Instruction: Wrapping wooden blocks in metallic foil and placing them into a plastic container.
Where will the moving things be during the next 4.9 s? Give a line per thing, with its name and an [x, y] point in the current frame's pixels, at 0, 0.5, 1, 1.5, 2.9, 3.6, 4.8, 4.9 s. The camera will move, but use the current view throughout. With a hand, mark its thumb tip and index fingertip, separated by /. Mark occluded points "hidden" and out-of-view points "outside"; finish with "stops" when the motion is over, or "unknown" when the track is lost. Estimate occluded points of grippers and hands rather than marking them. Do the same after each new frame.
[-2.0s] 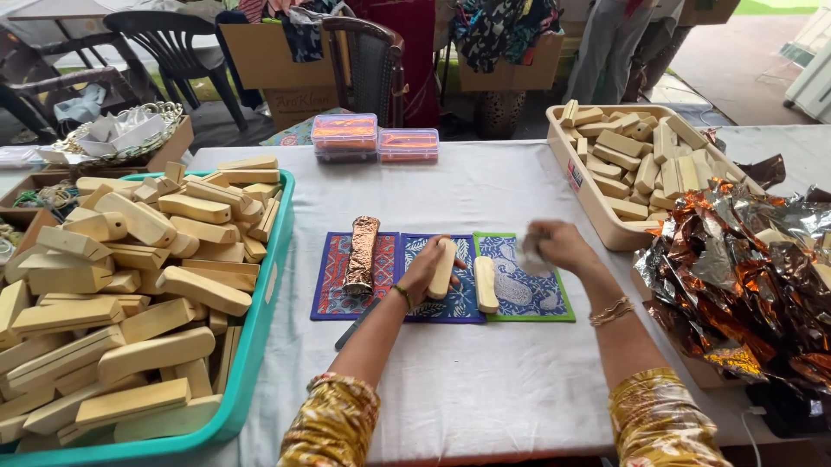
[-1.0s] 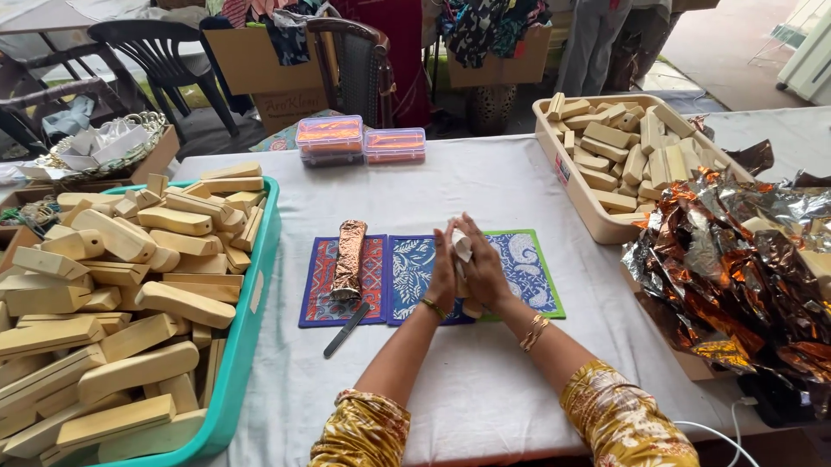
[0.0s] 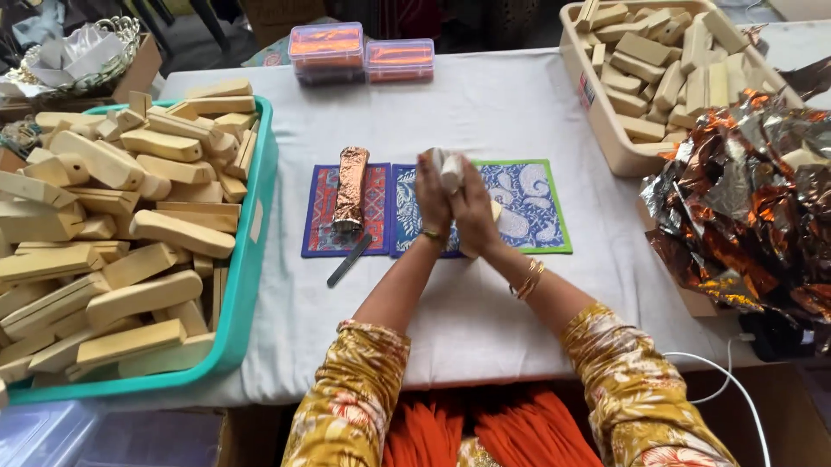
rounded wooden block: hidden hidden hidden hidden [454, 212] [428, 176] [452, 187] [428, 179]
white wiping cloth: [449, 171] [471, 177] [473, 166] [478, 172] [457, 184] [433, 202] [469, 185] [451, 194]
left hand: [424, 160]/[449, 161] [447, 165]/[452, 160] [462, 176]/[466, 179] [466, 181]/[471, 176] [441, 177]/[456, 171] [417, 166]/[433, 156] [440, 174]/[452, 162] [417, 168]/[433, 160]
right hand: [461, 182]/[463, 158] [470, 183]/[463, 172] [474, 171]/[470, 157] [477, 174]/[473, 165] [458, 198]/[454, 181] [435, 214]/[428, 189] [465, 185]/[452, 197] [447, 195]/[437, 201]

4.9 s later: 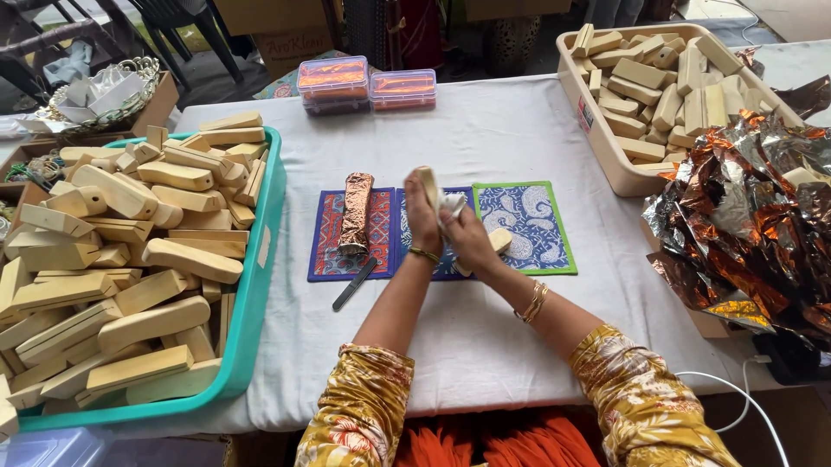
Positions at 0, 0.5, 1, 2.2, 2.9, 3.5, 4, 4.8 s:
rounded wooden block: [428, 192] hidden hidden hidden [420, 207] [421, 211] stops
rounded wooden block: [488, 246] [488, 246] [488, 246] [488, 246] [488, 246] [448, 200] hidden hidden
white wiping cloth: [452, 206] [471, 185] [479, 188] [460, 199] [483, 206] [465, 197] [460, 184] [464, 178]
left hand: [418, 182]/[433, 174] [456, 187]/[452, 173] [462, 198]/[459, 174] [451, 192]/[459, 179] [448, 217]/[434, 189] [430, 184]/[433, 166] [454, 192]/[464, 177] [454, 192]/[461, 172]
right hand: [448, 207]/[439, 213] [472, 192]/[463, 172] [482, 181]/[467, 166] [466, 194]/[457, 174] [486, 191]/[490, 175] [469, 201]/[457, 194] [467, 189]/[470, 155] [478, 184]/[465, 171]

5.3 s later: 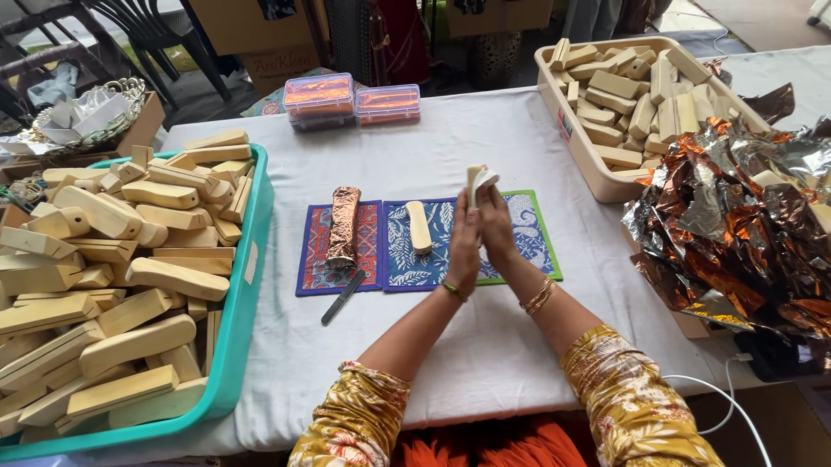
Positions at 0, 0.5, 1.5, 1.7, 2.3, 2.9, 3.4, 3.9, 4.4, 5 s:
rounded wooden block: [474, 185] [465, 208] [405, 192] [419, 193] [408, 197] hidden hidden [496, 209] [467, 201] [432, 191]
white wiping cloth: [487, 182] [484, 182] [408, 204] [424, 199] [412, 216] [435, 204] [445, 213] [504, 185] [442, 191] [448, 194]
left hand: [467, 208]/[463, 188] [471, 209]/[467, 195] [385, 198]/[413, 190] [405, 199]/[430, 188] [404, 193]/[398, 176] [438, 204]/[440, 187] [450, 212]/[471, 207] [485, 214]/[487, 207] [440, 199]/[446, 182] [427, 199]/[432, 187]
right hand: [480, 188]/[476, 173] [481, 187]/[483, 182] [425, 228]/[416, 196] [434, 218]/[426, 186] [427, 218]/[417, 194] [451, 197]/[444, 174] [461, 199]/[450, 203] [517, 164]/[513, 179] [450, 205]/[443, 175] [461, 195]/[444, 190]

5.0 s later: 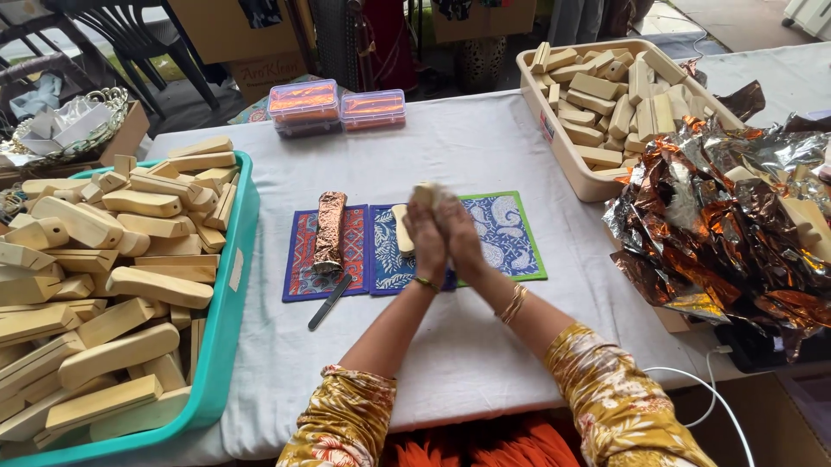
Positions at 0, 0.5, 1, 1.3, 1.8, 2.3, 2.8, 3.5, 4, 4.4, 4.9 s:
rounded wooden block: [403, 230] [403, 230] [403, 230] [403, 230] [403, 230] [403, 230] [403, 230] [403, 230] [399, 220] [422, 200] [423, 218]
rounded wooden block: [425, 196] [452, 190] [407, 200] [455, 205] [429, 219] [451, 225] [471, 231] [426, 211] [444, 212] [437, 196] [437, 215]
white wiping cloth: [440, 198] [467, 197] [446, 215] [464, 187] [457, 204] [451, 199] [466, 194] [531, 212] stops
left hand: [419, 204]/[424, 192] [451, 207]/[456, 194] [398, 192]/[417, 190] [468, 211]/[471, 199] [406, 191]/[413, 199] [432, 204]/[439, 186] [458, 215]/[456, 193] [411, 196]/[413, 190] [409, 229]/[385, 216] [429, 207]/[426, 192] [423, 209]/[435, 199]
right hand: [453, 199]/[436, 195] [470, 190]/[463, 165] [455, 204]/[433, 202] [481, 184]/[468, 167] [455, 198]/[449, 206] [448, 201]/[445, 174] [471, 184]/[460, 172] [444, 202]/[436, 193] [446, 225]/[454, 202] [435, 209]/[440, 180] [451, 217]/[429, 204]

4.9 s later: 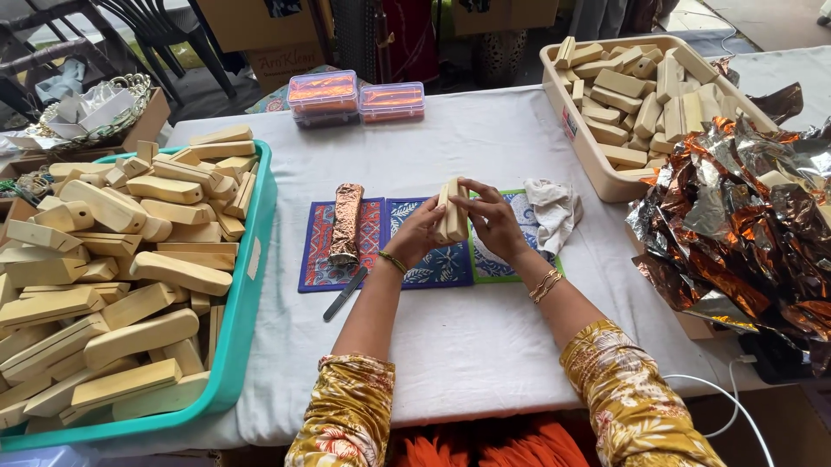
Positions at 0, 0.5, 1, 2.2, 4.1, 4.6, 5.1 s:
rounded wooden block: [444, 213] [438, 242] [437, 229] [442, 230] stops
rounded wooden block: [456, 210] [450, 233] [447, 215] stops
copper foil sheet: hidden hidden hidden hidden outside [817, 194] [674, 128]
left hand: [441, 204]/[453, 194] [446, 223]/[448, 220] [433, 247]/[422, 197] [428, 236]/[430, 212] [433, 236]/[429, 210] [432, 237]/[428, 209] [442, 240]/[434, 192]
right hand: [469, 212]/[448, 199] [460, 241]/[447, 208] [459, 232]/[459, 205] [453, 234]/[454, 201] outside [824, 185]/outside [729, 98]/[741, 90]

